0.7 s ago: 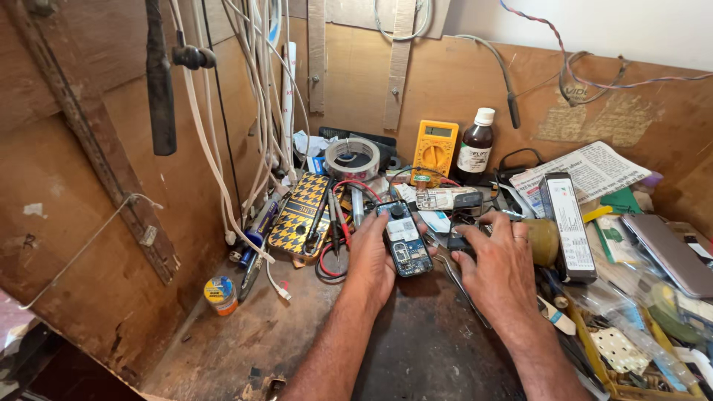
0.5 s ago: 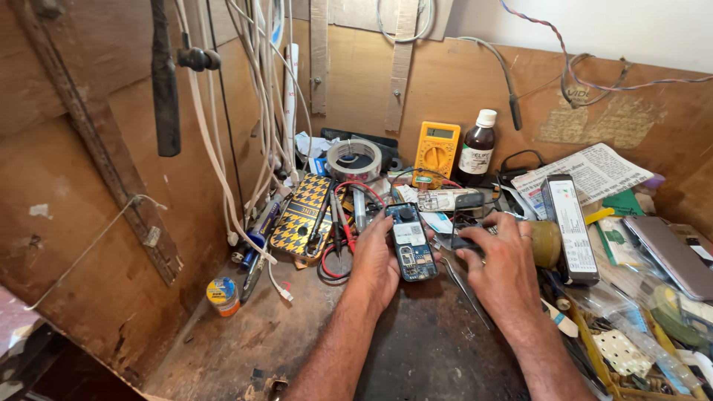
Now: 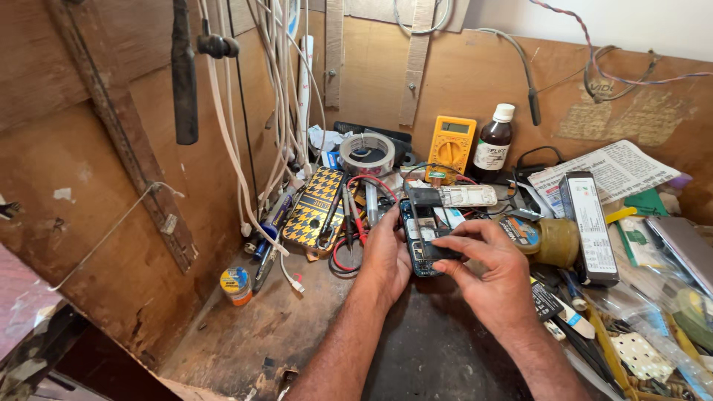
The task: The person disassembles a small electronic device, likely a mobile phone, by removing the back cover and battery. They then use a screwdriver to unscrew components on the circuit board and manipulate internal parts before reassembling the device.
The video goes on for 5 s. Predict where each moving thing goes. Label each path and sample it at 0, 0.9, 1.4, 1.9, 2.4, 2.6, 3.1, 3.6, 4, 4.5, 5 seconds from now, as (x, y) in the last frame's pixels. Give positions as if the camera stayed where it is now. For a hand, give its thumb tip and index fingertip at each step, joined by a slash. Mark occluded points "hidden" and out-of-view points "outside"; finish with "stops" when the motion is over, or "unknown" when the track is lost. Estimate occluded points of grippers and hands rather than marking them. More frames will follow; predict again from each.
small phone with exposed circuit board: (417, 237) (421, 236) (436, 248) (438, 251) (437, 253) (441, 250) (466, 222) (460, 234) (455, 235) (456, 216) (447, 197)
black phone rear housing: (432, 226) (421, 236) (436, 248) (438, 251) (437, 253) (441, 250) (466, 222) (460, 234) (455, 235) (456, 216) (447, 197)
left hand: (395, 206)/(416, 203) (393, 207)/(417, 206) (429, 216)/(439, 209) (435, 210)/(438, 206) (430, 211)/(433, 205) (435, 210)/(437, 201) (444, 231)/(450, 222) (434, 231)/(442, 219) (428, 228)/(436, 219) (441, 240)/(440, 233) (429, 221)/(433, 215)
right hand: (436, 269)/(439, 239) (424, 280)/(431, 243) (462, 230)/(459, 225) (455, 215)/(451, 217) (441, 210)/(443, 211) (456, 215)/(454, 212) (496, 210)/(500, 206) (483, 213)/(488, 203) (474, 217)/(479, 209) (464, 227)/(462, 220) (443, 233)/(443, 227)

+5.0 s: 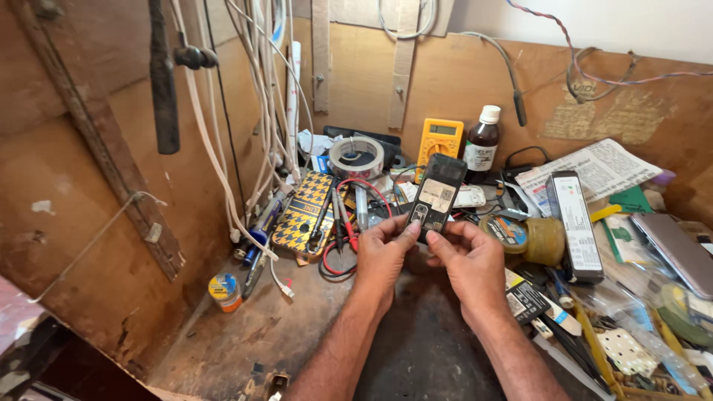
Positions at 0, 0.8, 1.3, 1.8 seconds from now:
small phone with exposed circuit board: (435, 198) (419, 204) (420, 208) (420, 214)
black phone rear housing: (435, 198) (419, 204) (420, 208) (420, 214)
left hand: (417, 223)/(421, 216) (418, 229)/(417, 216) (412, 218)/(408, 217) (405, 215)/(404, 243)

